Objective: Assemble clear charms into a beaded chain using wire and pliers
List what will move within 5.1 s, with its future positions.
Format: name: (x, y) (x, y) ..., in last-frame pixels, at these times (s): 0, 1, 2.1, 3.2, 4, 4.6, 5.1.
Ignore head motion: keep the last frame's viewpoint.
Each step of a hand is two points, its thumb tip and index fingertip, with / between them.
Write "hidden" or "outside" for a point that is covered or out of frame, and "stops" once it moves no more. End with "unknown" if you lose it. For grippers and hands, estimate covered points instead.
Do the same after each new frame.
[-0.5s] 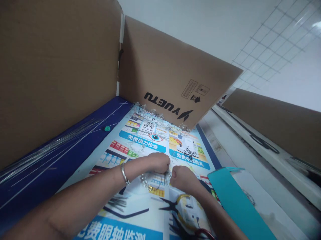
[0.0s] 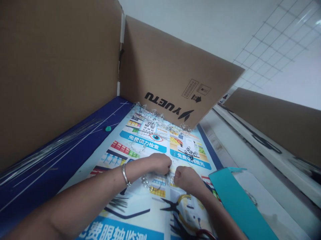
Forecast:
right hand: (179, 177)/(178, 179) (172, 174)/(168, 175) (172, 174)/(168, 172) (174, 173)/(170, 175) (176, 172)/(176, 176) (177, 175)/(174, 178) (174, 172)/(173, 174)

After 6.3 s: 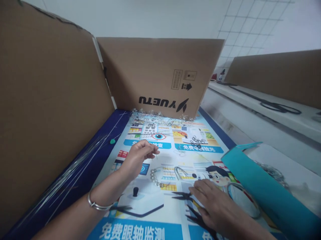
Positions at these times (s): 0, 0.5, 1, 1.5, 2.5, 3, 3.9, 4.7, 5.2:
yellow-handled pliers: (197, 199) (195, 197) (193, 195) (194, 193) (181, 168) (175, 167) (182, 168) stops
short silver wire piece: (156, 153) (148, 141) (154, 156) (156, 160) (149, 158) (152, 160) (161, 164) (158, 164) (158, 164)
left hand: (154, 147)/(151, 153) (146, 139)/(143, 143) (157, 150)/(151, 154) (159, 152)/(154, 156) (154, 148)/(152, 150) (155, 150)/(153, 152) (164, 161)/(163, 161) (159, 154)/(157, 159) (161, 156)/(157, 162)
right hand: (203, 206)/(188, 190) (207, 203)/(191, 193) (204, 197)/(189, 188) (205, 198)/(191, 189) (176, 170)/(176, 163) (172, 168)/(169, 160) (184, 164)/(175, 161) (179, 168)/(175, 162) (182, 166)/(176, 163)

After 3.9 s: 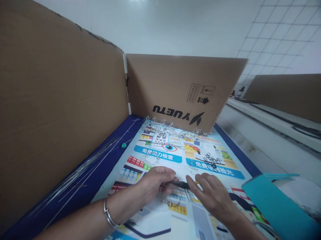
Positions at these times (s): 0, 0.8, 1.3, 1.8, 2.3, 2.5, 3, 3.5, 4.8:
left hand: (177, 176)/(175, 175) (172, 167)/(168, 172) (173, 170)/(168, 175) (174, 173)/(169, 177) (174, 173)/(170, 178) (175, 172)/(169, 176) (174, 171)/(169, 173) (175, 171)/(169, 173) (171, 168)/(170, 178)
right hand: (198, 184)/(187, 179) (192, 187)/(188, 180) (195, 186)/(188, 180) (196, 187)/(188, 183) (196, 187)/(187, 182) (195, 187)/(187, 181) (193, 188)/(187, 181) (194, 188)/(187, 182) (191, 190)/(187, 183)

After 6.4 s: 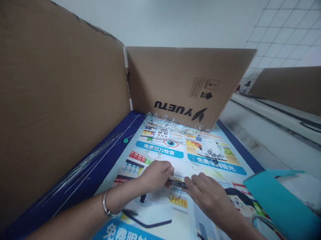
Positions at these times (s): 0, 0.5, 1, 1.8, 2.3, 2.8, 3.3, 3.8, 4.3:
yellow-handled pliers: (193, 187) (195, 187) (202, 180) (206, 179) (209, 176) (207, 177) (202, 179) (202, 181) (204, 180)
short silver wire piece: hidden hidden hidden hidden hidden (189, 167) (176, 168) (179, 170) (176, 168)
left hand: (174, 169)/(172, 178) (170, 171)/(170, 176) (163, 167)/(162, 172) (191, 179)/(189, 178) (189, 175)/(189, 178) (187, 165)/(188, 171) (177, 162)/(174, 165) (182, 164)/(179, 168) (175, 161)/(175, 164)
right hand: (189, 187)/(185, 181) (187, 188)/(190, 186) (195, 176)/(193, 172) (201, 173)/(197, 167) (201, 171)/(199, 165) (200, 171)/(198, 166) (199, 178)/(195, 171) (200, 181)/(193, 174) (199, 178)/(197, 171)

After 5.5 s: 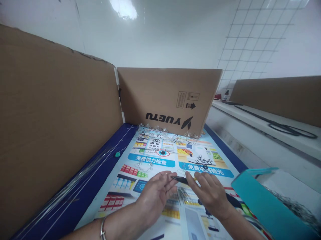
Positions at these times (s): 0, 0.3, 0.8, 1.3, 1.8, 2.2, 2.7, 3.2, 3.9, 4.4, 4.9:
yellow-handled pliers: (194, 184) (191, 186) (191, 188) (191, 188) (190, 190) (189, 190) (189, 191) (188, 191) (184, 194) stops
short silver wire piece: (171, 177) (168, 179) (167, 179) (167, 182) (167, 183) (166, 183) (167, 184) (167, 183) (164, 185) stops
left hand: (168, 174)/(169, 173) (167, 171)/(168, 175) (165, 170)/(167, 177) (168, 173)/(168, 181) (168, 175)/(168, 182) (169, 173)/(168, 181) (167, 178)/(168, 186) (168, 175)/(168, 184) (168, 175)/(171, 183) (168, 180)/(171, 184) (168, 181)/(171, 186)
right hand: (195, 181)/(186, 176) (192, 183)/(183, 178) (192, 184)/(184, 179) (192, 185)/(183, 180) (192, 186)/(183, 181) (191, 187)/(182, 183) (182, 192)/(182, 189) (182, 191)/(181, 187) (185, 193)/(176, 186) stops

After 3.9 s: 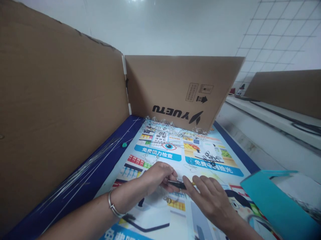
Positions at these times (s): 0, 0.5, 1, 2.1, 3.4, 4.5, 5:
yellow-handled pliers: (192, 189) (192, 189) (192, 189) (192, 190) (199, 184) (206, 178) (205, 177)
left hand: (177, 169)/(178, 176) (176, 173)/(179, 178) (176, 175)/(178, 179) (177, 170)/(178, 180) (157, 172)/(157, 175) (188, 180)/(187, 181) (186, 175)/(189, 176)
right hand: (192, 188)/(184, 180) (193, 188)/(184, 180) (194, 189)/(184, 181) (186, 191)/(184, 183) (190, 181)/(189, 174) (199, 173)/(193, 169) (198, 172)/(193, 169)

